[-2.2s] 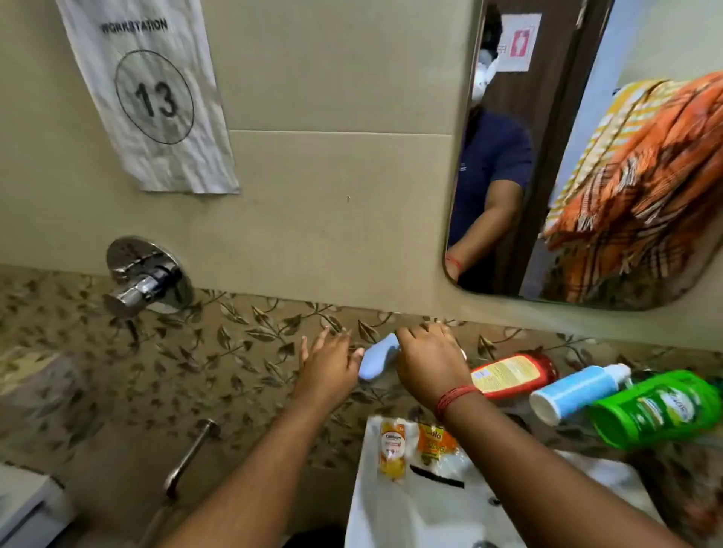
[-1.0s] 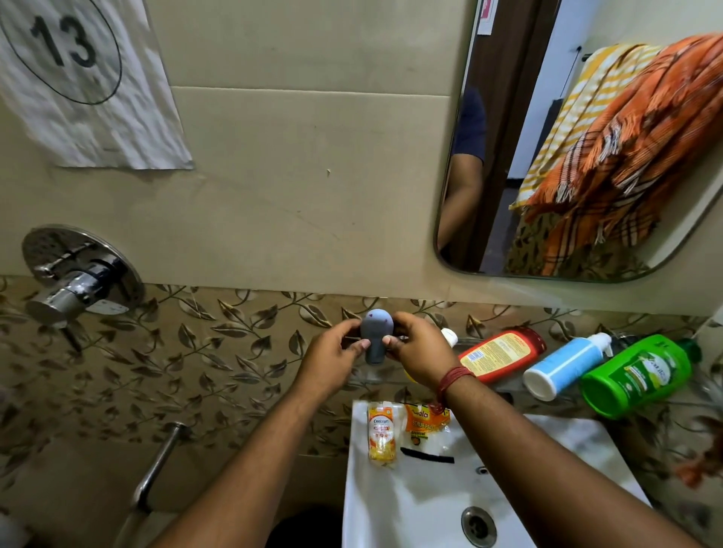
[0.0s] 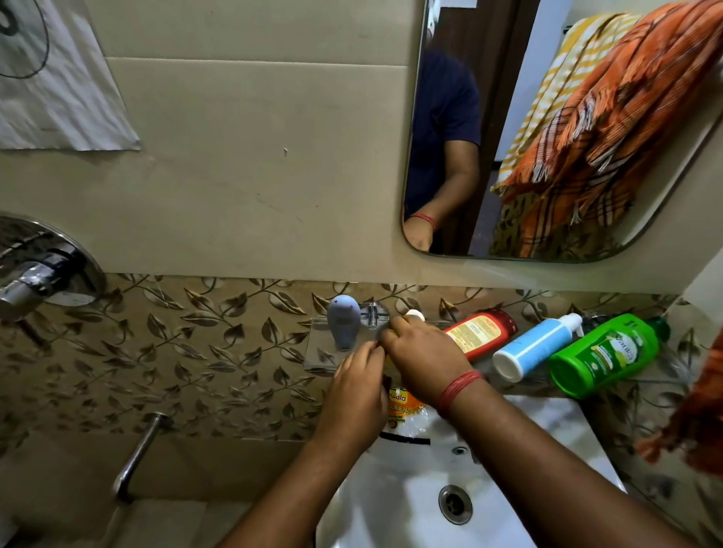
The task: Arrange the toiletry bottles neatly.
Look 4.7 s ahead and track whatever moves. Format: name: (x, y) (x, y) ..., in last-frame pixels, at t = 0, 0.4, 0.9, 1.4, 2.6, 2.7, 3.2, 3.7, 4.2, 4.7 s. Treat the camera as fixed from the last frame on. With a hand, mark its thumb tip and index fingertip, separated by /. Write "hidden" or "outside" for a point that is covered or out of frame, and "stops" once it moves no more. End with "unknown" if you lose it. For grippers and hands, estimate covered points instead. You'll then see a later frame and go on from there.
red shampoo bottle: (477, 333) (477, 333) (477, 333) (477, 333) (468, 340) (468, 332) (489, 303) stops
left hand: (383, 375)/(391, 345) (387, 350)/(390, 322) (396, 356)/(385, 311) (396, 355)/(383, 312) (445, 366)/(434, 352) (445, 372)/(434, 348) (479, 347)/(480, 302) (469, 341)/(465, 290) (465, 339)/(463, 293) (515, 377)/(503, 342)
right hand: (393, 360)/(376, 332) (424, 315)/(415, 291) (409, 325)/(403, 298) (410, 331)/(403, 298) (447, 367)/(450, 360) (449, 372)/(454, 360) (488, 342)/(481, 308) (488, 329)/(480, 301) (485, 337)/(483, 299) (535, 365)/(545, 365)

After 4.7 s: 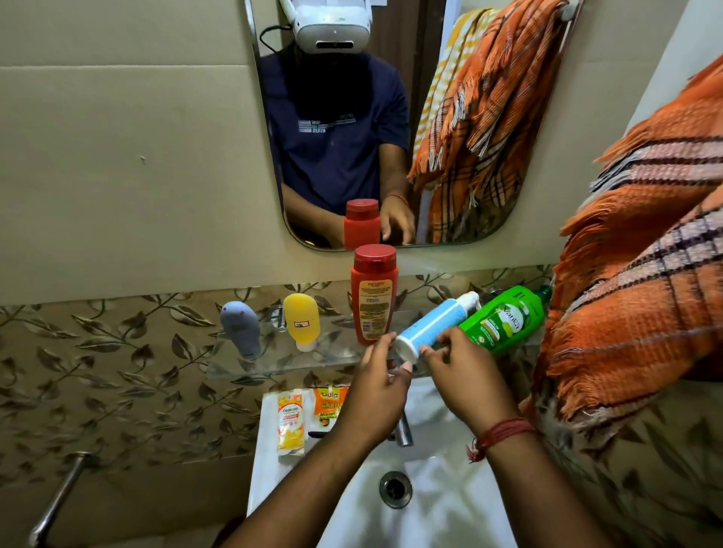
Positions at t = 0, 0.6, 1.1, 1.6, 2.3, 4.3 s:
light blue bottle with white pump: (434, 327) (441, 318) (445, 288) (445, 280) (454, 283) (443, 290)
green pump bottle: (504, 320) (504, 320) (504, 320) (504, 320) (504, 320) (525, 264)
left hand: (406, 359)/(397, 328) (410, 339)/(404, 337) (434, 343)/(421, 299) (442, 337)/(421, 282) (438, 339)/(425, 280) (529, 349)/(529, 330)
right hand: (425, 345)/(435, 343) (423, 352)/(427, 348) (425, 315)/(440, 284) (426, 315)/(443, 286) (431, 315)/(450, 281) unknown

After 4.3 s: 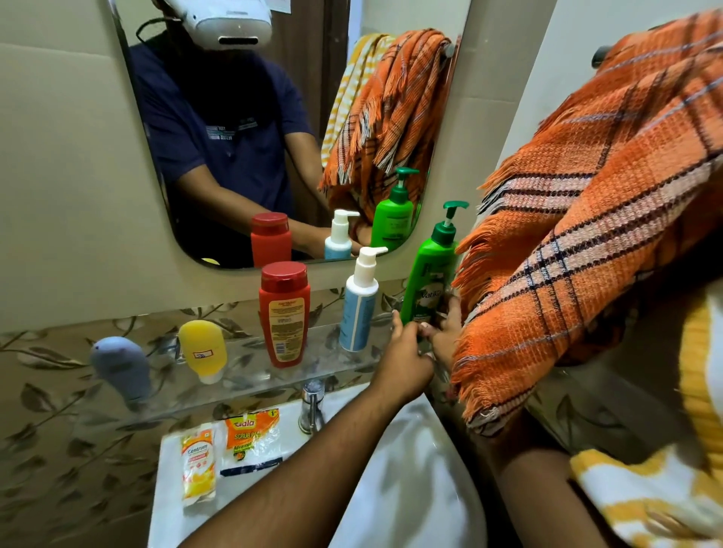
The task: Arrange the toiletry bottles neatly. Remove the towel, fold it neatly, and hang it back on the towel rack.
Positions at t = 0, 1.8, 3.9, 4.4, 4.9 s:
orange plaid towel: (582, 220) (651, 199) hidden hidden hidden
left hand: (437, 353)/(437, 336) (641, 255)/(570, 208) unknown

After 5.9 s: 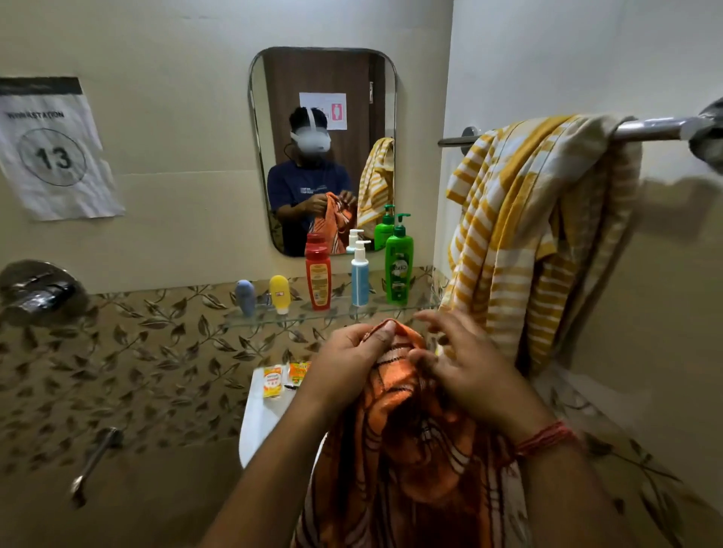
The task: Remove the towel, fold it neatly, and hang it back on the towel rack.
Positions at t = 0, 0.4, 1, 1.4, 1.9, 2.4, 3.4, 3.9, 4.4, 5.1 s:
orange plaid towel: (407, 446) (401, 458) (399, 441) (425, 422) (418, 423) (371, 420) (315, 383) (346, 361) (352, 348) (341, 347)
left hand: (392, 319)/(403, 339) (374, 379)/(393, 371) (377, 291)/(392, 283) (404, 325)/(387, 283) (351, 325)/(367, 318) (358, 287)/(344, 273) (344, 291)/(346, 270) (323, 261)/(322, 244) (283, 238)/(282, 238) (294, 244)/(301, 251)
right hand: (406, 344)/(408, 323) (441, 315)/(425, 321) (403, 320)/(386, 314) (431, 290)/(429, 304) (411, 303)/(406, 313) (384, 289)/(382, 299) (332, 279)/(325, 283) (384, 281)/(381, 295) (390, 275)/(387, 286) (381, 289)/(385, 295)

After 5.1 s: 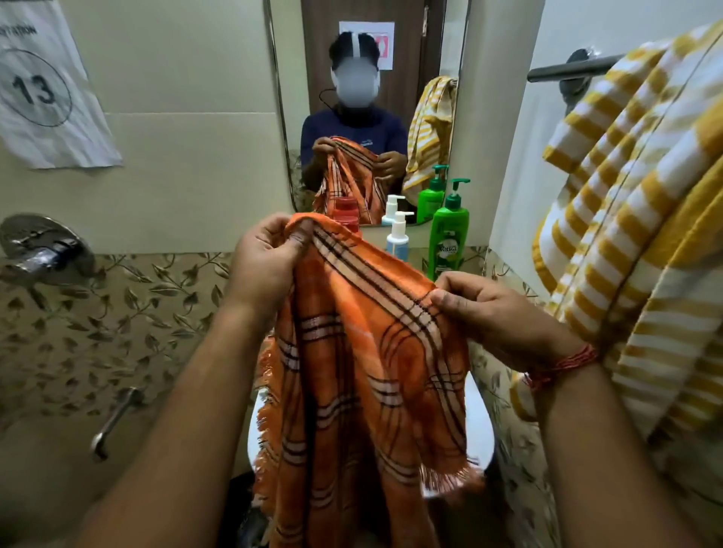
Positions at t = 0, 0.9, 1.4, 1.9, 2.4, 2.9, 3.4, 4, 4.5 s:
orange plaid towel: (367, 379) (374, 407) (404, 416) (369, 413) (364, 412) (383, 401) (385, 399) (377, 400) (377, 398)
left hand: (309, 221)/(318, 232) (314, 238)/(317, 262) (368, 258)/(369, 280) (358, 229)/(379, 247) (369, 249)/(380, 259) (364, 292)/(375, 284) (370, 294)/(379, 280) (351, 257)/(355, 283) (374, 265)/(376, 280)
right hand: (431, 298)/(435, 306) (442, 314)/(440, 327) (442, 310)/(440, 333) (384, 306)/(379, 280) (355, 293)/(348, 289) (383, 274)/(381, 296) (384, 274)/(380, 296) (374, 302)/(370, 309) (390, 259)/(389, 279)

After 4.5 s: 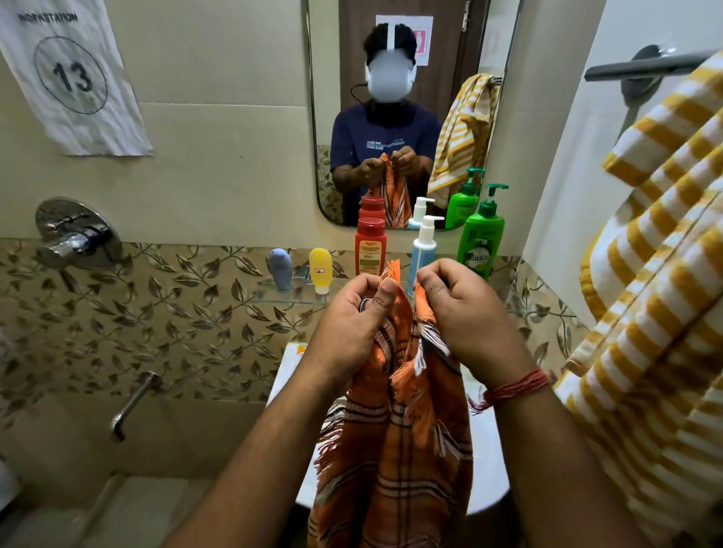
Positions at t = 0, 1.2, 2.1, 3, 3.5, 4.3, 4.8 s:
orange plaid towel: (395, 424) (403, 416) (375, 431) (378, 430) (379, 433) (367, 406) (367, 408)
left hand: (402, 278)/(402, 293) (381, 289)/(396, 301) (402, 303)/(412, 303) (391, 302)/(410, 292) (392, 294)/(409, 291) (365, 264)/(377, 275) (367, 253)/(380, 265)
right hand: (419, 271)/(417, 293) (432, 275)/(427, 284) (397, 278)/(396, 282) (398, 290)/(402, 295) (402, 286)/(407, 297) (376, 347)/(364, 344) (352, 361)/(348, 364)

